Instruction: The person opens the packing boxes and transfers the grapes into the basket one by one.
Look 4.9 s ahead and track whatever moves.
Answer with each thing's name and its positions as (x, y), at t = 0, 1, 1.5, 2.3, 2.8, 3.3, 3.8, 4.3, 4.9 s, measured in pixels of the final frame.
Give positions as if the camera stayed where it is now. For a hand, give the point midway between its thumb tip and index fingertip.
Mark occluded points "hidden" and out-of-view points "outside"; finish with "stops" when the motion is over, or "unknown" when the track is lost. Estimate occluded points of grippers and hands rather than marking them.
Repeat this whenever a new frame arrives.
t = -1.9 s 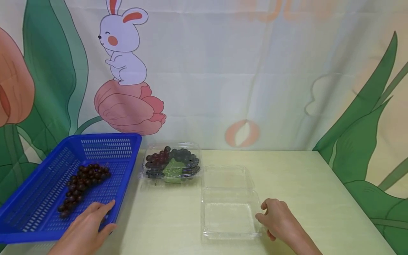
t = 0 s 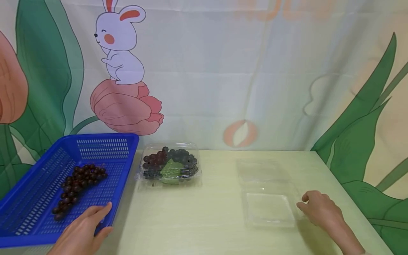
empty open clear plastic clamshell box: (266, 193) (286, 188) (294, 185) (303, 182) stops
right hand: (285, 195) (302, 192) (310, 189) (324, 185) (327, 184) (329, 185) (320, 179) (306, 172) (285, 164)

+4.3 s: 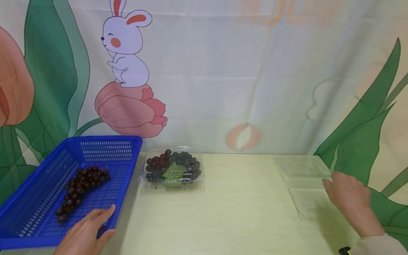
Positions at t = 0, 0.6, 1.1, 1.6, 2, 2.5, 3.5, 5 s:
right hand: (310, 176) (289, 167) (274, 167) (259, 168) (248, 170) (232, 171) (212, 170) (202, 165)

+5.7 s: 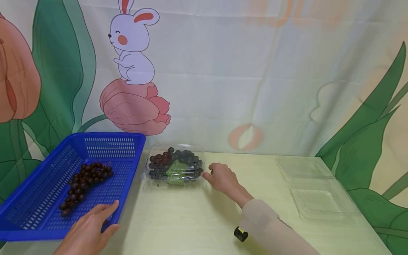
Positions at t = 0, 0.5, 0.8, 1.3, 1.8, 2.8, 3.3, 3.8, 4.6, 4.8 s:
clear clamshell box of black grapes with a green leaf: (175, 166) (175, 165) (176, 166) (178, 168) (182, 172) (191, 176) (196, 179) (201, 181) (207, 185) (209, 186)
right hand: (202, 170) (198, 171) (199, 168) (202, 169) (207, 171) (216, 176) (220, 179) (225, 182) (231, 187) (233, 188)

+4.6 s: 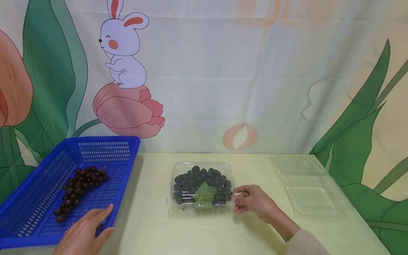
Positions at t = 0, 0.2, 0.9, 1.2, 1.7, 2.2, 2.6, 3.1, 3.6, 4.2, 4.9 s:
clear clamshell box of black grapes with a green leaf: (202, 186) (204, 187) (208, 190) (210, 192) (214, 194) stops
right hand: (226, 187) (228, 188) (232, 192) (234, 194) (237, 198) stops

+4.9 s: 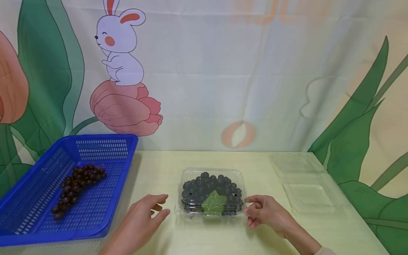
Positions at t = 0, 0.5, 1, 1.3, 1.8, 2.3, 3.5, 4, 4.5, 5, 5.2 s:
left hand: (168, 194) (172, 193) (174, 196) (177, 198) (178, 201) stops
right hand: (235, 196) (235, 196) (235, 196) (235, 196) (235, 196) (235, 196) (237, 195) (236, 191) (225, 189) (211, 191) (205, 192)

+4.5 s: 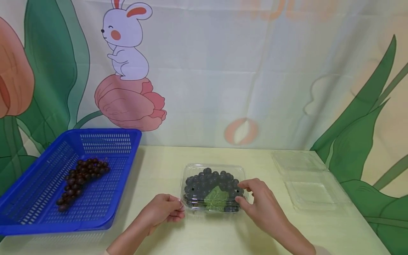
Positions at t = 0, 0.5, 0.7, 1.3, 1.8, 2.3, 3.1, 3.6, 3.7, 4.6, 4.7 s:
right hand: (228, 186) (214, 187) (208, 187) (191, 190) (182, 191) (179, 194) (178, 195) (181, 195) stops

